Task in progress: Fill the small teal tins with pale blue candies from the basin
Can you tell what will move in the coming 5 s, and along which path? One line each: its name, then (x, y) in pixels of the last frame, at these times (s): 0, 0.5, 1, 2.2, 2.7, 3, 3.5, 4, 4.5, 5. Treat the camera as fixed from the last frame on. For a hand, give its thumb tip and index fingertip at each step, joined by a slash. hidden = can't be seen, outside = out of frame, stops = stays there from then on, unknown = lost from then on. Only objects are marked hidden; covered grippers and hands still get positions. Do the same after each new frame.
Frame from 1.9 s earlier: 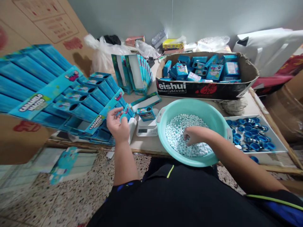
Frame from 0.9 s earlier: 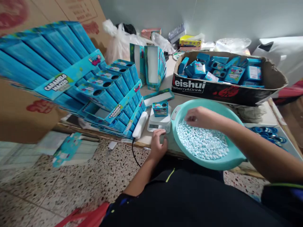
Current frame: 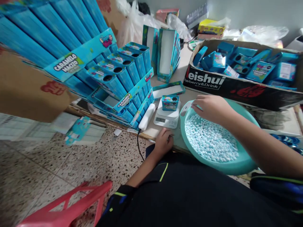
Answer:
small teal candy tin: (170, 103) (170, 103) (118, 93) (95, 92) stops
handful of round blue lids: hidden hidden hidden hidden hidden (262, 144) (236, 103) (124, 76) (146, 79) (145, 89)
left hand: (169, 135)/(174, 136) (171, 136)/(176, 139) (123, 111)/(75, 98) (125, 106)/(93, 94) (122, 110)/(96, 93) (123, 106)/(102, 86) (185, 124)/(198, 104) (97, 75)/(113, 71) (99, 93)/(101, 88) (103, 77)/(108, 73)
right hand: (193, 105)/(194, 109) (178, 104)/(175, 93) (116, 90)/(94, 55) (211, 99)/(206, 98) (252, 149)/(252, 143) (256, 141)/(255, 140) (236, 106)/(228, 104) (98, 78)/(118, 95) (122, 74)/(135, 95) (123, 88)/(133, 101)

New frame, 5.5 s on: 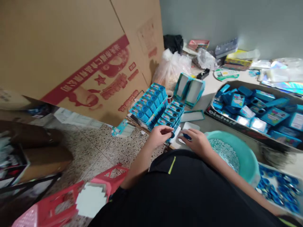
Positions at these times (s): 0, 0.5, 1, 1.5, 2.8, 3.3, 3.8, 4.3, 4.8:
handful of round blue lids: (187, 136) (192, 143) (190, 151) hidden (225, 149) (203, 140) hidden hidden hidden
left hand: (174, 134)/(175, 130) (169, 131)/(168, 128) (168, 132)/(168, 114) (193, 152)/(196, 148) (171, 129)/(176, 118) (200, 141)/(201, 131) (174, 112)/(174, 111) (174, 113)/(173, 103) (178, 112)/(176, 108)
right hand: (181, 137)/(180, 134) (184, 145)/(185, 140) (183, 155)/(183, 150) (185, 154)/(182, 154) (219, 145)/(222, 141) (196, 143)/(200, 134) (243, 145)/(253, 139) unknown

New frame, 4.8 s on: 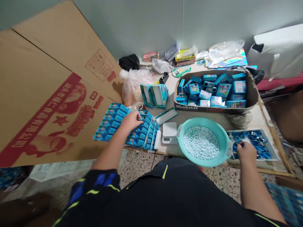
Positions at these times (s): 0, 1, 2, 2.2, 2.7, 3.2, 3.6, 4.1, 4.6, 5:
round blue lid: (240, 145) (148, 118) hidden hidden hidden hidden hidden hidden hidden hidden
round blue lid: hidden hidden hidden hidden (245, 144) (195, 116) (145, 112) hidden hidden hidden
left hand: (143, 121)/(140, 119) (148, 121)/(150, 118) (143, 119)/(142, 113) (143, 118)/(147, 111) (144, 113)/(147, 111) (150, 116)/(151, 114) (144, 112)/(144, 107) (148, 113)/(149, 111) (149, 128)/(153, 127) (165, 145)/(167, 141)
right hand: (237, 142)/(237, 143) (150, 121)/(146, 124) (234, 144)/(241, 142) (234, 143)/(239, 142) (237, 141)/(238, 143) (193, 120)/(193, 115) (147, 114)/(145, 114) (150, 116)/(148, 117) (178, 120)/(176, 114) (215, 150)/(215, 146)

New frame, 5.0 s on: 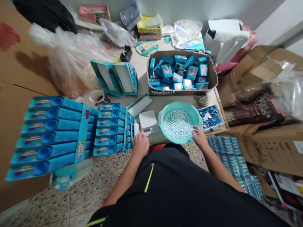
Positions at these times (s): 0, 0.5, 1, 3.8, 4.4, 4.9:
left hand: (147, 141)/(148, 136) (150, 136)/(144, 128) (153, 145)/(154, 140) unknown
right hand: (193, 132)/(192, 128) (185, 134)/(183, 134) (178, 131)/(179, 129) (172, 115)/(170, 112) (175, 128)/(174, 126) (174, 125)/(178, 119)

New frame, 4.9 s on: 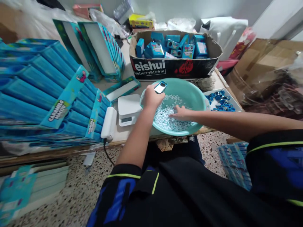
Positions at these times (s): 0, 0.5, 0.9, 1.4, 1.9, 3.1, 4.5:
small teal candy tin: (160, 89) (157, 82) (160, 88) (161, 88) (159, 87) (168, 96) (161, 90)
left hand: (162, 95)/(161, 87) (160, 88)/(153, 76) (161, 95)/(159, 85) (162, 94)/(160, 85) (162, 94)/(158, 83) (170, 103)/(170, 93) (164, 96)/(162, 87)
right hand: (166, 117)/(173, 111) (162, 97)/(162, 100) (154, 118)/(153, 117) (157, 105)/(151, 113) unknown

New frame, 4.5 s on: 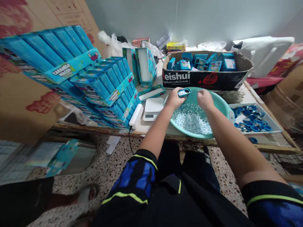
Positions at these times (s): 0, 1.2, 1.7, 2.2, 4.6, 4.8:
small teal candy tin: (184, 94) (186, 100) (188, 103) (187, 102) (184, 102) (183, 103)
left hand: (185, 99)/(185, 91) (185, 106)/(187, 98) (188, 109)/(190, 101) (188, 109)/(191, 102) (195, 102)/(192, 100) (189, 105)/(187, 100)
right hand: (192, 95)/(191, 96) (182, 122)/(184, 120) (197, 79)/(199, 83) (195, 82)/(196, 86) (199, 87)/(199, 90) (191, 100)/(193, 99)

